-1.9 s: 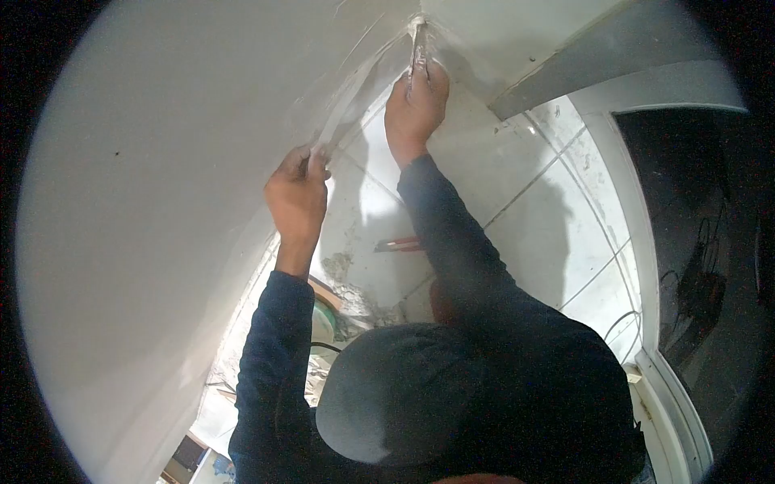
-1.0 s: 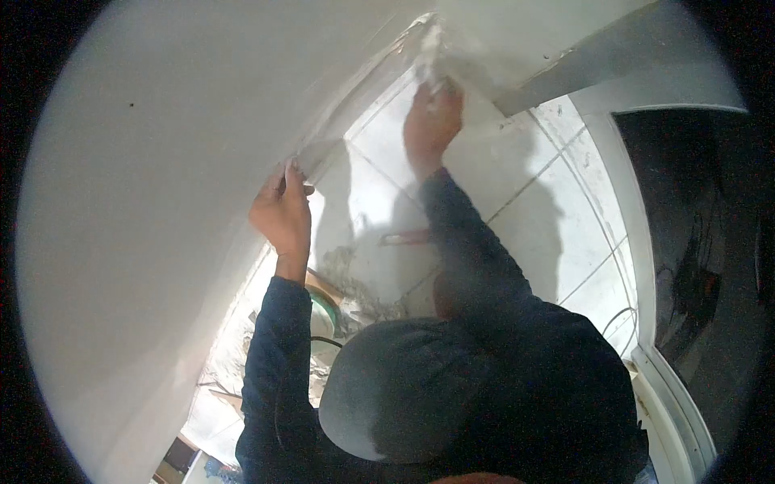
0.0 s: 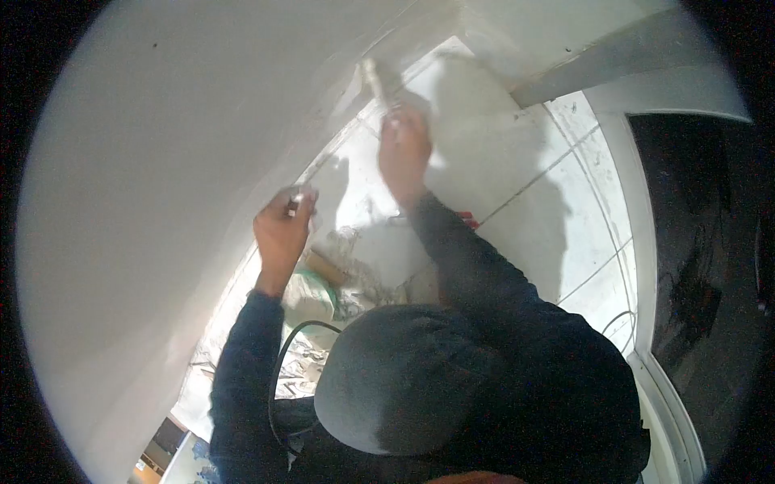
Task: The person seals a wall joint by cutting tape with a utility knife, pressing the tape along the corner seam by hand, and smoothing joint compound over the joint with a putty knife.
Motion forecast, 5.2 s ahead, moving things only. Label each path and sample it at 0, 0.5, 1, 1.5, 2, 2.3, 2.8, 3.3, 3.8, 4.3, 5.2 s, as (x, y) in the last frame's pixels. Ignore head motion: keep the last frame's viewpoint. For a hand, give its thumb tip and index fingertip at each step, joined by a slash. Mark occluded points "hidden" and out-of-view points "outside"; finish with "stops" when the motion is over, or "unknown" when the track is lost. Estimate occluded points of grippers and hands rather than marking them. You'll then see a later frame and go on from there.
plaster-covered putty knife: (377, 85) (330, 115) (324, 114) (449, 44) (338, 136) (415, 67) (423, 118) (423, 127) (407, 146) (337, 271) (322, 289)
left hand: (309, 198)/(305, 194) (248, 352)/(242, 335) (242, 364)/(235, 343) (239, 370)/(233, 345) (244, 359)/(238, 336) (243, 354)/(238, 339) (315, 162)/(309, 159) (317, 114)/(316, 113) (331, 174)/(337, 183) (230, 281)/(226, 267) (265, 300)/(264, 277)
right hand: (386, 123)/(390, 103) (335, 155)/(333, 123) (324, 160)/(326, 132) (444, 69)/(451, 58) (362, 156)/(350, 131) (409, 97)/(416, 78) (425, 135)/(423, 125) (431, 138)/(426, 127) (430, 151)/(422, 136) (339, 268)/(332, 258) (326, 112)/(332, 101)

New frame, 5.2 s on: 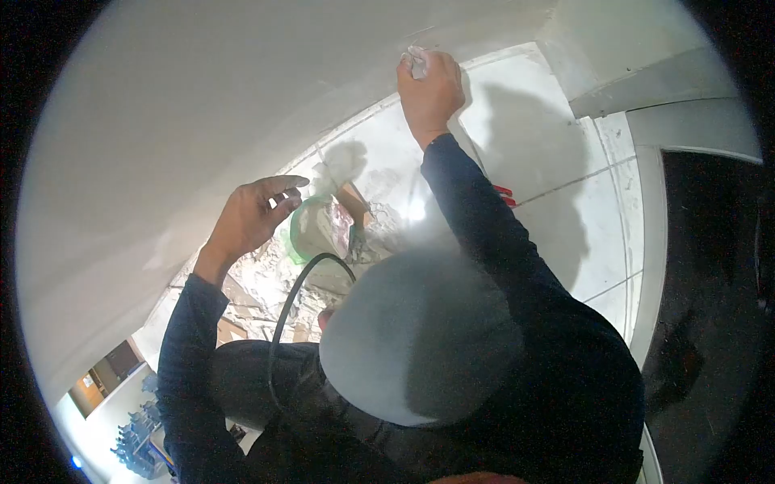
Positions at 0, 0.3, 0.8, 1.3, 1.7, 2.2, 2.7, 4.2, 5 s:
strip of white joint tape: (466, 36) (466, 36) (452, 38) (459, 46) (475, 42) (466, 39) (474, 36) (483, 31) (483, 30)
left hand: (295, 202)/(302, 183) (293, 210)/(298, 192) (323, 175)/(328, 159) (433, 68)/(423, 73) (469, 66)/(460, 78) (432, 64)/(421, 79) (429, 63)/(411, 72) (423, 64)/(409, 67) (418, 56)/(402, 60)
right hand: (408, 60)/(416, 54) (401, 60)/(410, 56) (402, 57)/(420, 52) (458, 76)/(474, 72) (459, 84)/(475, 81) (462, 93)/(467, 88) (510, 56)/(508, 54) (532, 36)/(543, 26) (514, 33)/(536, 27)

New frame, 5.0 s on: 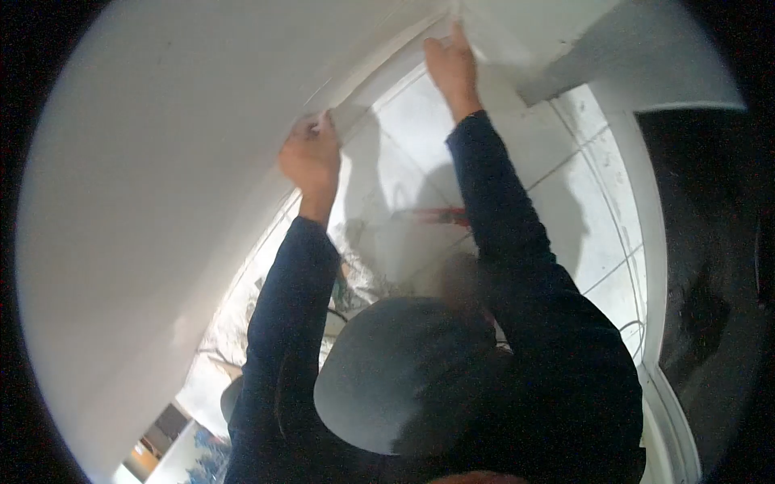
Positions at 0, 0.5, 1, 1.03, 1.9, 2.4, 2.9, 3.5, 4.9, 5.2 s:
plaster-covered putty knife: (321, 291) (321, 291) (321, 291) (321, 291) (321, 291) (321, 291) (321, 291) (321, 291) (437, 102) (403, 150)
strip of white joint tape: (385, 54) (376, 56) (381, 50) (382, 50) (391, 46) (392, 47) (372, 62) (360, 85) stops
left hand: (327, 113)/(316, 120) (324, 111)/(314, 118) (323, 110)/(313, 122) (323, 109)/(314, 121) (325, 108)/(316, 119) (324, 109)/(314, 119) (322, 111)/(311, 120) (285, 186)/(273, 193) (254, 323)/(254, 317) (312, 252)/(311, 246)
right hand: (424, 40)/(450, 21) (412, 39)/(456, 18) (430, 37)/(448, 22) (436, 36)/(452, 23) (447, 37)/(459, 17) (450, 34)/(466, 15) (385, 91)/(390, 60) (325, 177)/(320, 152) (443, 116)/(436, 94) (421, 165)/(409, 150)

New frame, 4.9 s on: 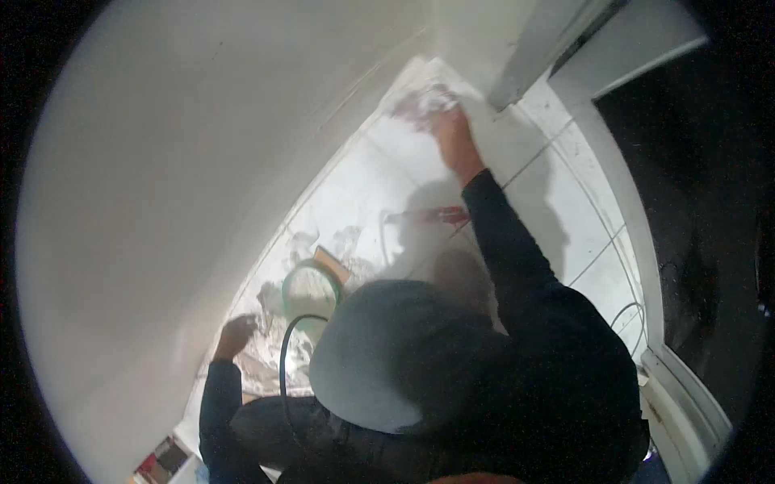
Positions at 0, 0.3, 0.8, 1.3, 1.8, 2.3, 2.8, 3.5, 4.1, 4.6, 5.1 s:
plaster-covered putty knife: (421, 102) (394, 141) (369, 151) (330, 144) (324, 142) (304, 145) (380, 55) (388, 60) (390, 78) (380, 111) (429, 57)
left hand: (254, 324)/(254, 319) (316, 233)/(314, 231) (344, 246)/(345, 237) (242, 339)/(240, 327) (237, 326)/(239, 313) stops
right hand: (427, 114)/(420, 97) (410, 155)/(400, 144) (381, 164)/(378, 153) (332, 167)/(339, 147) (330, 170)/(333, 146) (316, 175)/(313, 146) (370, 90)/(381, 69) (372, 88)/(387, 68) (399, 98)/(407, 77) (373, 135)/(380, 116) (417, 90)/(427, 72)

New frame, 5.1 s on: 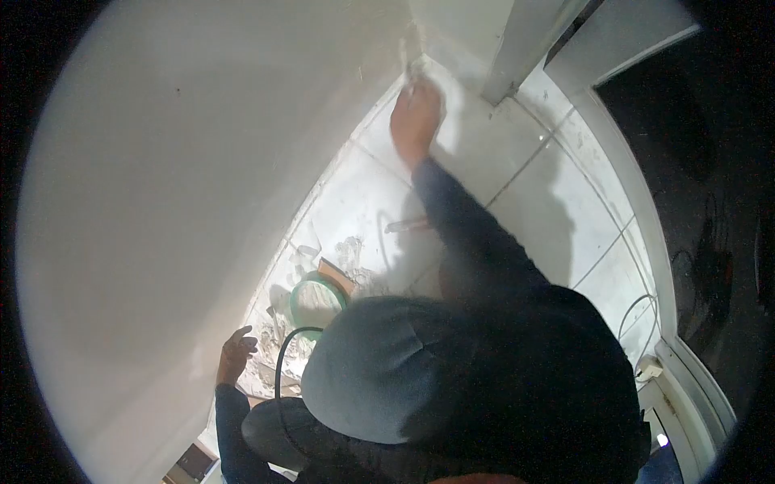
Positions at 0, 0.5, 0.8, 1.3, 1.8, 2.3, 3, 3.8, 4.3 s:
plaster-covered putty knife: (411, 58) (394, 47) (385, 119) (431, 56) (439, 36) (444, 66) (417, 35) (400, 52) (419, 64)
right hand: (403, 94)/(411, 74) (383, 77)/(396, 60) (386, 132)/(384, 122) (440, 61)/(434, 54) (446, 45)/(434, 41) (445, 83)/(452, 78) (418, 56)/(424, 52) (403, 76)/(410, 64) (415, 83)/(422, 75)

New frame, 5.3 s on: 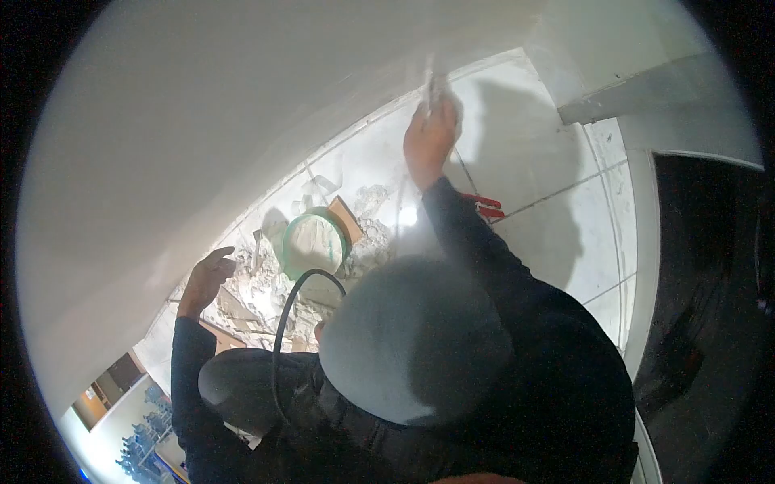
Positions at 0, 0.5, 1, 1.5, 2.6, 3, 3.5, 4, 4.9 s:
plaster-covered putty knife: (432, 85) (432, 84) (384, 84) (418, 75) (439, 98) (431, 89) (426, 80) (405, 95) (470, 70)
right hand: (410, 113)/(425, 89) (409, 110)/(425, 87) (361, 101)/(374, 97) (389, 101)/(412, 77) (431, 109)/(430, 101) (430, 97)/(426, 91) (426, 95)/(423, 86) (403, 106)/(402, 107) (456, 90)/(463, 83)

